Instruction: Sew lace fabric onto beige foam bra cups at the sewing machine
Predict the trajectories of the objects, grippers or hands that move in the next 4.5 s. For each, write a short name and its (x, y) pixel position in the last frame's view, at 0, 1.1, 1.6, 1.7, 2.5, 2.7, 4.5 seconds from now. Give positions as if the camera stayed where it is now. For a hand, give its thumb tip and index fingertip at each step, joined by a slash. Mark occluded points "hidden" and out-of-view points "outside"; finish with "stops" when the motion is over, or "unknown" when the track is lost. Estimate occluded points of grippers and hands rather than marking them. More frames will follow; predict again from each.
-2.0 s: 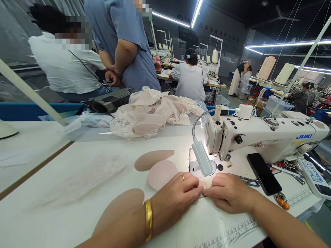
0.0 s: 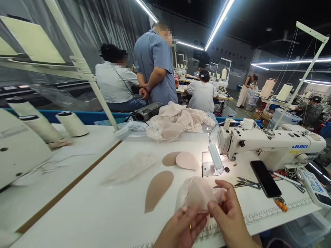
beige foam cup with lace: (201, 194) (210, 206) (211, 193) (218, 205) (214, 191) (215, 191) (218, 177)
right hand: (208, 205)/(213, 185) (221, 206)/(225, 187) (219, 218)/(223, 183) (218, 187)/(217, 193) (224, 175)/(218, 182) (225, 176)/(218, 182) (230, 172)/(222, 171)

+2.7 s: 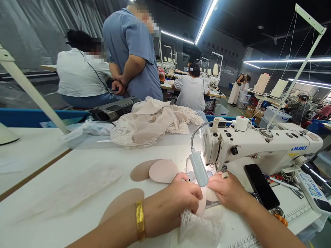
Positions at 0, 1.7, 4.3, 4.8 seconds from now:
beige foam cup with lace: (203, 210) (207, 190) (206, 189) (205, 186)
left hand: (182, 214)/(188, 225) (202, 183)/(202, 193) (192, 187)/(199, 193) (195, 196)/(197, 207)
right hand: (216, 186)/(207, 195) (221, 181)/(213, 180) (220, 181)/(212, 181) (219, 193)/(217, 202)

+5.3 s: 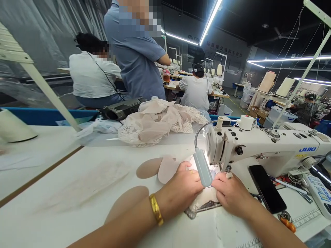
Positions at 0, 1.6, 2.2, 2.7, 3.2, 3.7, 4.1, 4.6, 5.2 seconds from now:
beige foam cup with lace: (206, 187) (192, 173) stops
sheer pale lace piece: (88, 187) (184, 234) outside outside outside outside (178, 183) (187, 180) (186, 175)
beige teardrop foam cup: (127, 202) (127, 202) (127, 202) (128, 218) outside (187, 242) (192, 200) (203, 196) (203, 194)
right hand: (221, 190)/(215, 194) (183, 247)/(183, 225) (209, 205)/(207, 218) (205, 196)/(206, 208) (214, 208)/(208, 218) (205, 247)/(197, 227) (201, 202)/(202, 212) (215, 195)/(206, 201) (216, 195)/(205, 202)

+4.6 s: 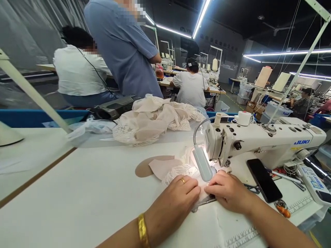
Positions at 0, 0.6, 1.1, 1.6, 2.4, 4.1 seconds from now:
sheer pale lace piece: (186, 176) (185, 172) (194, 170) (195, 170) (179, 215) (210, 241)
beige teardrop foam cup: (203, 190) (204, 187) (203, 185) (200, 179) outside (211, 240)
left hand: (191, 192)/(196, 201) (199, 188)/(203, 191) (201, 178)/(203, 182) (198, 173)/(197, 180) (176, 228)/(190, 219) (191, 247)/outside
right hand: (215, 188)/(206, 195) (216, 188)/(205, 196) (217, 184)/(209, 188) (218, 183)/(211, 189) (188, 247)/(188, 220) (210, 205)/(205, 208)

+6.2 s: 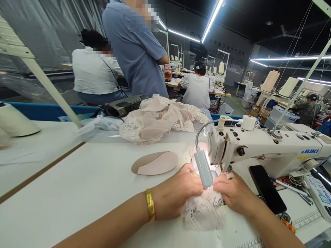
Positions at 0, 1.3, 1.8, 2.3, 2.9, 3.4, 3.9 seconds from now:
sheer pale lace piece: (204, 210) (205, 191) (207, 190) stops
left hand: (187, 202)/(194, 205) (198, 212)/(198, 198) unknown
right hand: (226, 189)/(216, 197) (219, 185)/(214, 192) (220, 188)/(219, 199) (216, 183)/(210, 186) (222, 178)/(217, 180) stops

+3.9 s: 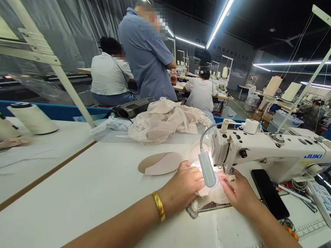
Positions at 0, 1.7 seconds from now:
sheer pale lace piece: (210, 191) (207, 180)
beige teardrop foam cup: (211, 195) (208, 186)
left hand: (194, 189)/(201, 194) (196, 200)/(193, 203)
right hand: (224, 180)/(219, 183) (218, 193)/(214, 193)

